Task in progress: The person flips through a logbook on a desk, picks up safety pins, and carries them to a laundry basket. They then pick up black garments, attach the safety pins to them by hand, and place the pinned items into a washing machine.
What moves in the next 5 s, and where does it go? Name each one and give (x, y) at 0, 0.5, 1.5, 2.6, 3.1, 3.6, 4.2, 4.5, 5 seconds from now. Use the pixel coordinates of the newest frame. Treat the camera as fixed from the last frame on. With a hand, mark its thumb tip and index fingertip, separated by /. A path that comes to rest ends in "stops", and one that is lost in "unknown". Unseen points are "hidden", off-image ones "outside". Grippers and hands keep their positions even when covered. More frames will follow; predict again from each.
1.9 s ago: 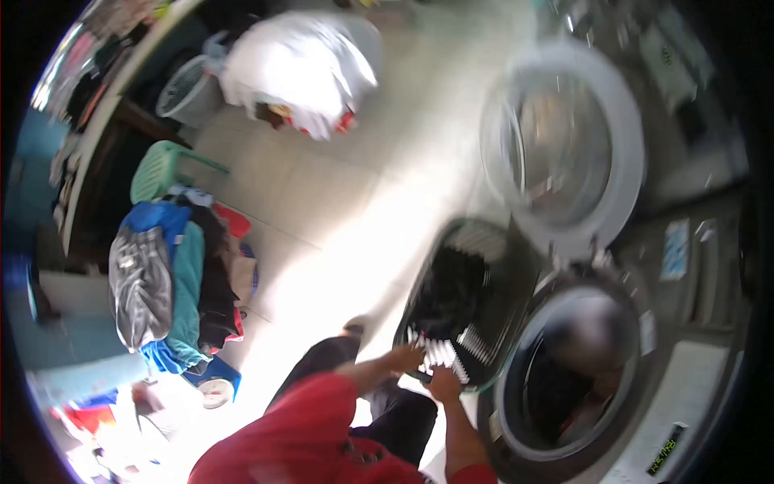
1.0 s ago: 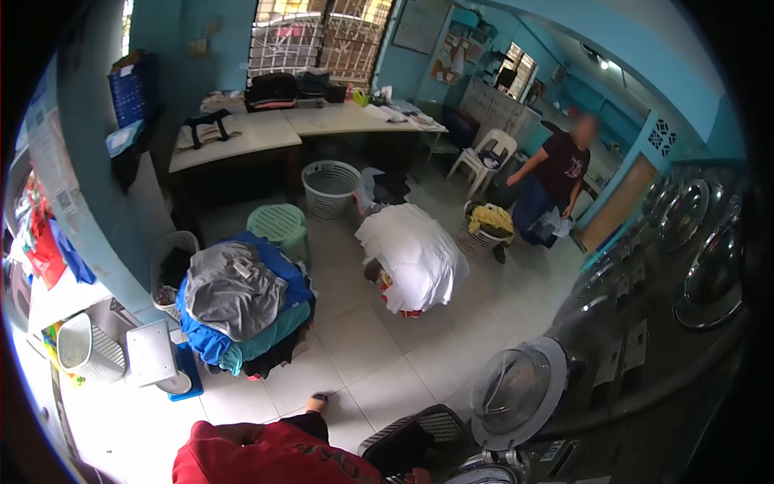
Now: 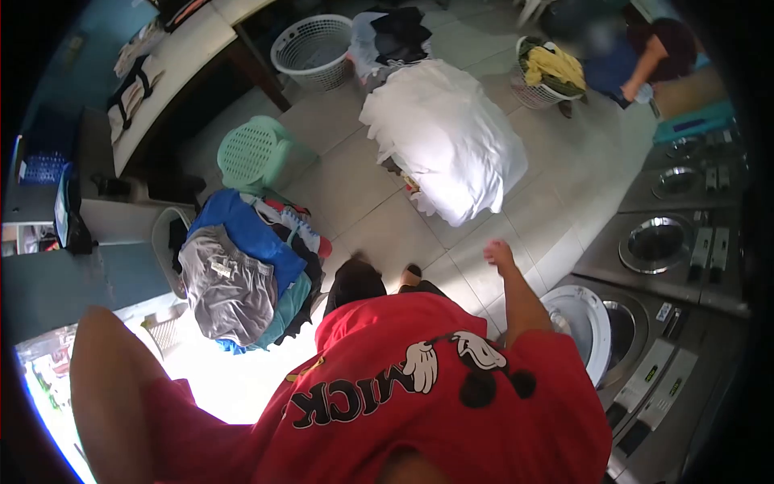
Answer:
right hand: (487, 242)/(487, 242) (419, 169)/(419, 167) (427, 42)/(427, 46) (430, 38)/(432, 43) (443, 16)/(443, 17) outside outside outside outside

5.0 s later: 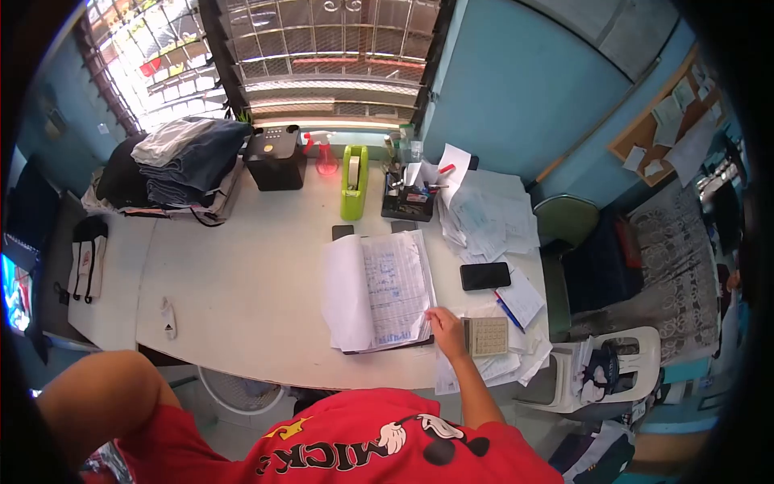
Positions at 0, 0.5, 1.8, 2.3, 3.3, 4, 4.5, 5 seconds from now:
right hand: (433, 316)/(430, 313) (408, 244)/(405, 237) (388, 209)/(384, 204) (389, 210)/(386, 208) (373, 229)/(368, 227) (366, 232)/(367, 227) (345, 222)/(347, 219) (411, 210)/(418, 203)

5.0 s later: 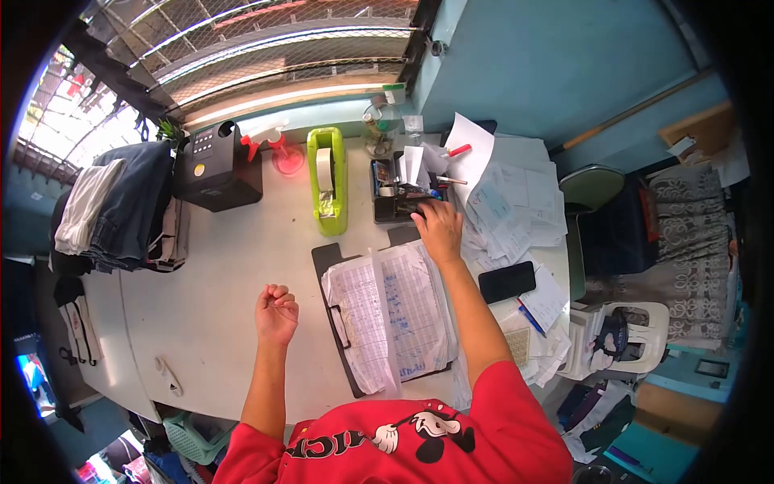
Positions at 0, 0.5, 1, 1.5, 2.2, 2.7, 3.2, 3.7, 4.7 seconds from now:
left hand: (269, 286)/(271, 293) (273, 290)/(274, 297) (250, 377)/(255, 384) (260, 434)/(266, 438) (267, 432)/(273, 436) (268, 428)/(274, 432) (274, 419)/(276, 423) (270, 364)/(273, 370) (254, 328)/(257, 313)
right hand: (414, 218)/(422, 206) (393, 225)/(406, 207) (402, 214)/(408, 202) (393, 219)/(400, 204) (396, 217)/(395, 201) (398, 222)/(396, 212) (400, 217)/(397, 211) (404, 212)/(404, 207) (269, 320)/(266, 317)

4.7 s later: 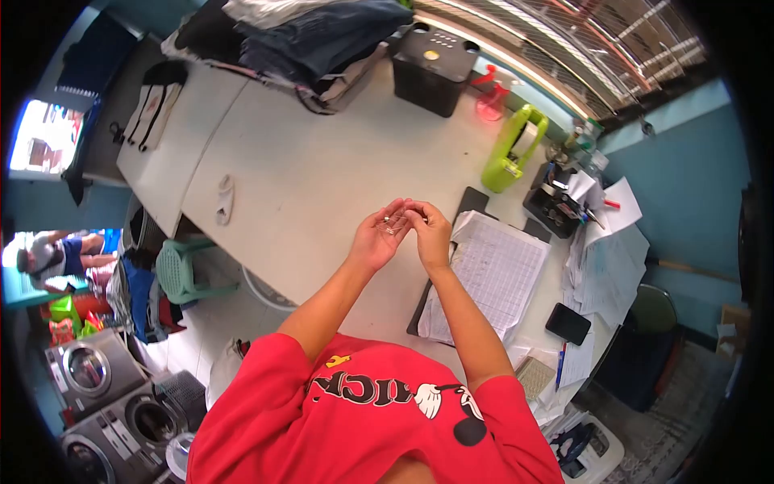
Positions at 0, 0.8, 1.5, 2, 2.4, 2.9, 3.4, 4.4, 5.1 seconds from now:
bunch of silver safety pins: (391, 225) (355, 240) (379, 230) stops
left hand: (385, 210)/(399, 200) (347, 231)/(360, 219) (364, 234)/(365, 233) (369, 238)/(366, 231) (367, 233)/(365, 232) (360, 225)/(360, 219) (359, 220)/(365, 213) (390, 176)/(390, 171) (467, 214)/(469, 215)
right hand: (410, 212)/(409, 208) (402, 218)/(398, 216) (407, 221)/(411, 217) (401, 168)/(396, 166) (392, 167)/(389, 165) (389, 218)/(390, 213) (383, 243)/(388, 237) (508, 248)/(512, 250) (542, 230)/(552, 221)

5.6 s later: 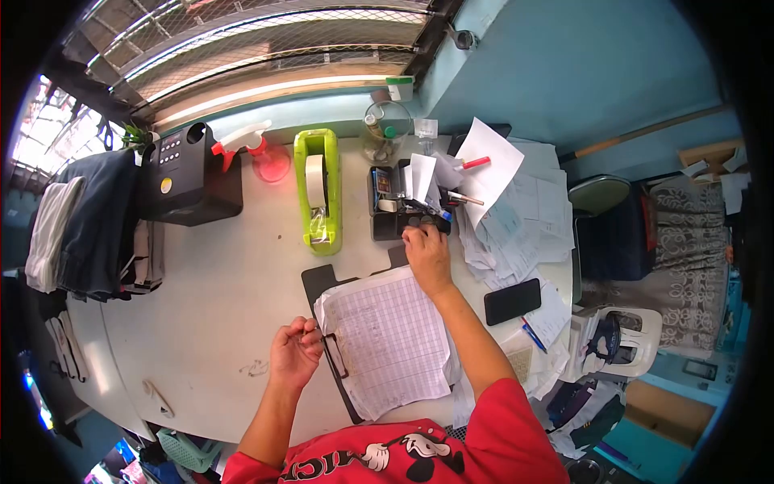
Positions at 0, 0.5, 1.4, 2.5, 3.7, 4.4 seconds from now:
small yellow pin: hidden hidden hidden hidden (324, 319) (296, 315)
left hand: (297, 324)/(298, 327) (294, 327)/(295, 331) (236, 333)/(236, 333) (259, 336)/(261, 338) (309, 306)/(330, 303) (298, 325)/(306, 296)
right hand: (405, 241)/(408, 233) (410, 234)/(414, 229) (293, 350)/(287, 343) (455, 237)/(455, 224) (402, 266)/(402, 264) (434, 252)/(431, 248)

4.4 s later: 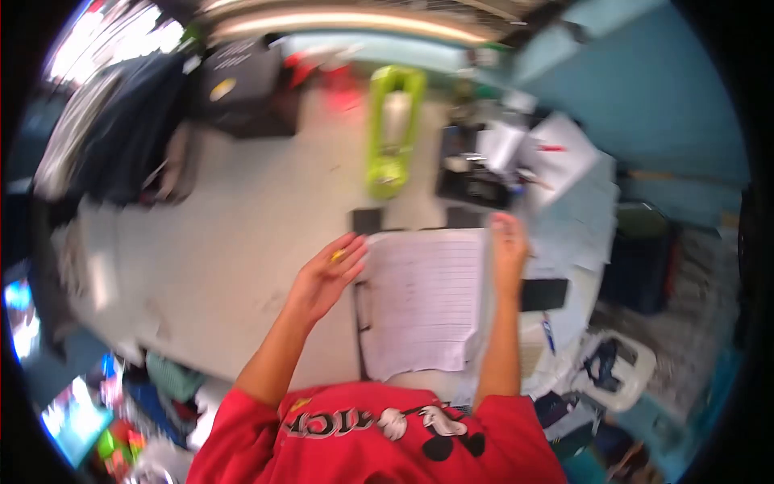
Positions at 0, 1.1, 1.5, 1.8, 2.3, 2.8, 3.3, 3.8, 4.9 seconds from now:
small yellow pin: (337, 255) (263, 310) (263, 297) (248, 296) hidden hidden hidden hidden (446, 226)
left hand: (338, 267)/(351, 237) (268, 311)/(275, 298) (262, 297)/(269, 286) (239, 288)/(246, 285) (252, 290)/(254, 284) (256, 293)/(257, 288) (259, 291)/(261, 284) (252, 294)/(254, 287) (438, 205)/(462, 214)
right hand: (493, 224)/(490, 219) (278, 315)/(277, 305) (274, 301)/(271, 289) (292, 293)/(288, 282) (484, 201)/(491, 191) (484, 202)/(488, 200) (488, 194)/(497, 200) (518, 206)/(518, 205) (546, 263)/(547, 263)

